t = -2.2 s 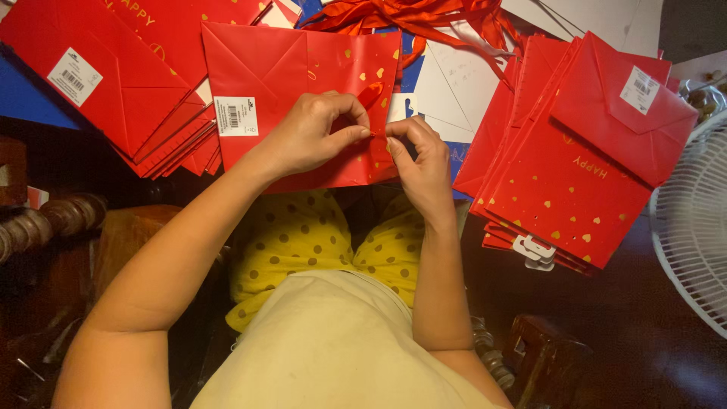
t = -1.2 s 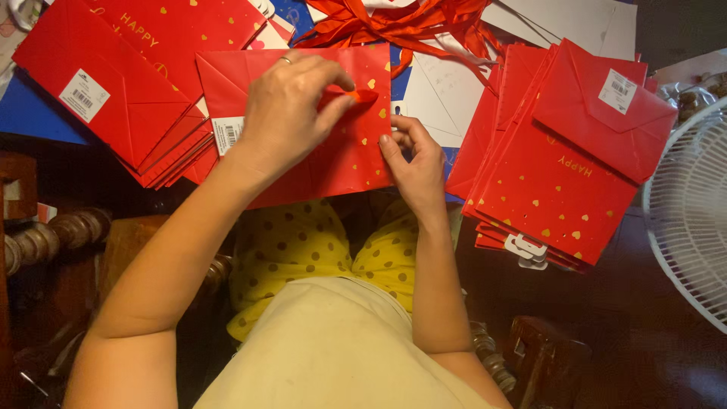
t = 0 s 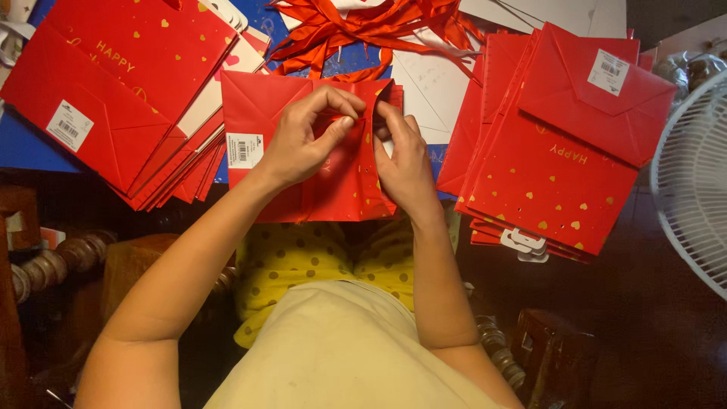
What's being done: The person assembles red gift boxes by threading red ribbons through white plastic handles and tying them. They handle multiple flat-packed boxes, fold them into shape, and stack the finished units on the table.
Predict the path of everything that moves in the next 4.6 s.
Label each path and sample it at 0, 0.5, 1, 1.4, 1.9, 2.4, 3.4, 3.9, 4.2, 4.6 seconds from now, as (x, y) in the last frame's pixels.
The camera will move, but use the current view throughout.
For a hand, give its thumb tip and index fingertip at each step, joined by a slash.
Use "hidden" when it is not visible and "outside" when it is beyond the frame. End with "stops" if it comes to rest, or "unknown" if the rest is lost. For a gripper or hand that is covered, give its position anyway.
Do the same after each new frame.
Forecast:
red gift bag with gold hearts: (309, 148) (307, 148) (304, 149) (294, 145) (290, 145) (289, 143) (291, 143) (293, 141) (300, 141) (305, 145)
red ribbon handle: (350, 118) (314, 171) (309, 94) (323, 130) (340, 139) (337, 133) (337, 137) (337, 137) (331, 129) (342, 100)
left hand: (347, 122)/(348, 120) (325, 97)/(329, 102) (333, 99)/(331, 93) (333, 129)/(334, 116) (340, 142)/(339, 130) (353, 133)/(347, 109) (333, 122)/(325, 117) (332, 113)/(322, 113) (321, 94)/(324, 87) (341, 102)/(332, 100)
right hand: (374, 138)/(379, 102) (356, 136)/(364, 110) (357, 141)/(368, 101) (359, 148)/(364, 106) (371, 154)/(365, 113) (365, 139)/(370, 106) (359, 129)/(359, 119) (371, 121)/(368, 113) (381, 114)/(378, 100) (341, 148)/(345, 106)

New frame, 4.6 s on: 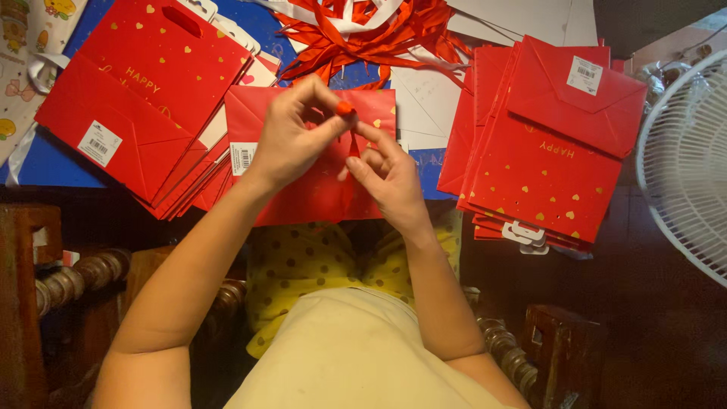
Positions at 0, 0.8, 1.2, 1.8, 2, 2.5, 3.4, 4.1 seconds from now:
red gift bag with gold hearts: (311, 157) (318, 153) (312, 128) (309, 127) (307, 127) (301, 131) (299, 133) (294, 132)
red ribbon handle: (345, 114) hidden hidden (349, 180) hidden hidden hidden hidden
white ribbon handle: hidden hidden hidden (380, 125) (380, 125) (374, 125) (364, 117) (358, 125)
left hand: (344, 116)/(336, 114) (347, 112)/(343, 74) (335, 94)/(338, 70) (357, 196)/(352, 171) (377, 147)/(366, 138) (373, 147)/(362, 149) (372, 152)/(361, 144) (358, 162)/(352, 153)
right hand: (345, 158)/(347, 120) (405, 118)/(417, 85) (440, 132)/(448, 103) (430, 134)/(422, 109) (400, 138)/(404, 114) (385, 147)/(397, 120) (399, 148)/(393, 128) (377, 163)/(377, 157)

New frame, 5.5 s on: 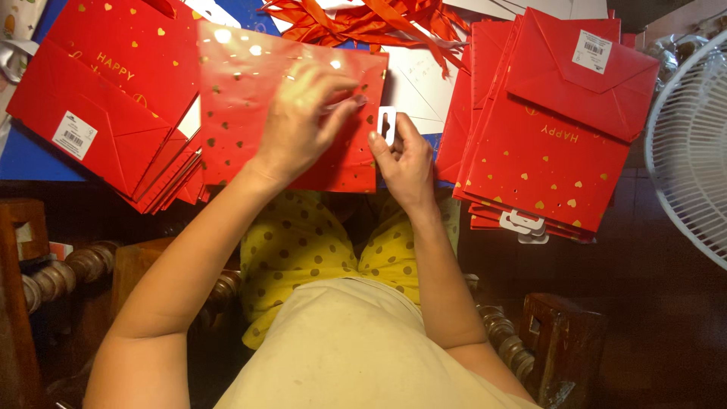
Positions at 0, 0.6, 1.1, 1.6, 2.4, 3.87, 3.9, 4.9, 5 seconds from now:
red gift bag with gold hearts: (291, 114) (290, 122) (286, 127) (289, 130) (304, 136) (297, 135) (297, 135) (384, 68) (388, 67)
white ribbon handle: (344, 105) (347, 85) (341, 81) (337, 109) (326, 108) outside (400, 14) hidden hidden
left hand: (351, 101)/(347, 81) (338, 77)/(333, 68) (349, 92)/(346, 89) (361, 116)/(353, 106) (361, 122)/(358, 117) (377, 12)/outside (377, 12)/outside (367, 101)/(357, 49) (364, 108)/(360, 72)
right hand: (372, 132)/(380, 132) (377, 137)/(383, 137) (377, 139)/(383, 141) (374, 143)/(379, 141) (373, 125)/(376, 117) (401, 116)/(381, 114) (405, 117)/(381, 117) (382, 130)/(365, 108) (381, 137)/(372, 113)

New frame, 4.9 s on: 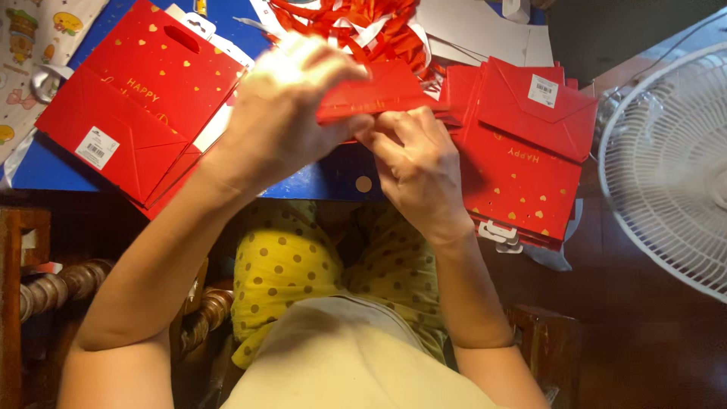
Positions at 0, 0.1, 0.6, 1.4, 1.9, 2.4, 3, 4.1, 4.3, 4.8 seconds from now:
red gift bag with gold hearts: (375, 100) (378, 100) (370, 111) (369, 82) (370, 82) (353, 129) (359, 132) (354, 151) (350, 148) (348, 148)
white cardboard insert: hidden hidden hidden hidden hidden (520, 36) (485, 29) stops
left hand: (361, 123)/(353, 79) (358, 131)/(355, 100) (359, 105)/(353, 104) (354, 46)/(357, 42) (332, 43)/(318, 49) (358, 199)/(360, 175) (319, 104)/(320, 72) (350, 138)/(340, 120) (348, 134)/(337, 130) (335, 138)/(339, 124)
right hand: (374, 151)/(359, 130) (372, 157)/(365, 135) (379, 146)/(371, 110) (337, 78)/(342, 63) (371, 167)/(377, 140) (520, 82)/(520, 81) (442, 80)/(441, 58) (359, 116)/(362, 117) (362, 103)/(364, 106) (363, 132)/(359, 124)

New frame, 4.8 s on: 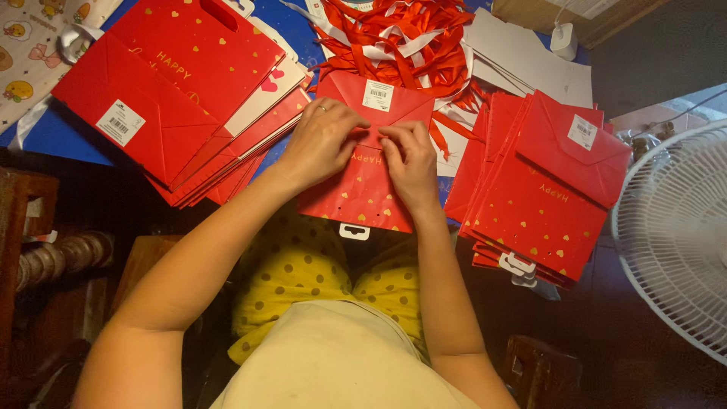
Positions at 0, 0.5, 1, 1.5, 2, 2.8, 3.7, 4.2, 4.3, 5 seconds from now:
red gift bag with gold hearts: (368, 153) (368, 152) (369, 151) (369, 150) (370, 153) (376, 157) (365, 153) (354, 143) (352, 140) (368, 115)
left hand: (355, 140)/(362, 127) (349, 135)/(355, 128) (356, 140)/(353, 136) (357, 137)/(354, 134) (372, 121)/(366, 144) outside (349, 134)/(342, 62) (335, 128)/(326, 75) (330, 123)/(320, 71) (323, 75)/(325, 25)
right hand: (386, 139)/(382, 131) (382, 149)/(388, 134) (390, 133)/(393, 131) (383, 137)/(388, 136) (388, 136)/(397, 129) (391, 145)/(394, 135) (396, 135)/(399, 127) (388, 132)/(401, 115) (385, 131)/(396, 113) (401, 187)/(430, 153)

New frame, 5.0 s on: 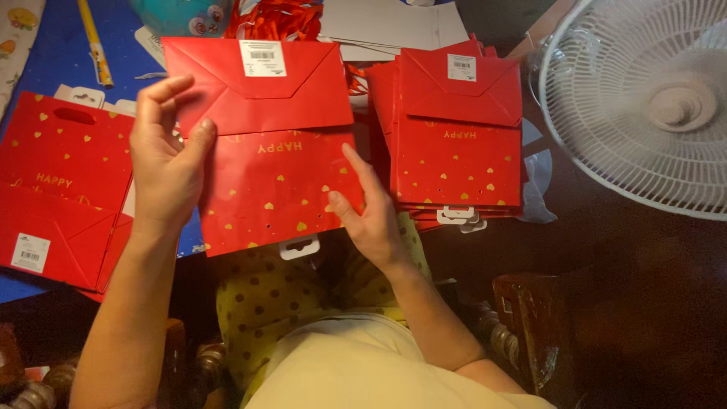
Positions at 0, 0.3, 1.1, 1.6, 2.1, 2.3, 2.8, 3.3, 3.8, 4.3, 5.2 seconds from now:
red gift bag with gold hearts: (270, 141) (409, 126) (444, 136) stops
red gift bag with gold hearts: (55, 191) (55, 191) (73, 193) (86, 194) (216, 213) (221, 227) (228, 223) (229, 229) (230, 224) (231, 228) (239, 225)
left hand: (217, 123)/(194, 78) (355, 111)/(349, 72) unknown
right hand: (340, 189)/(353, 146) (463, 163)/(484, 130) unknown

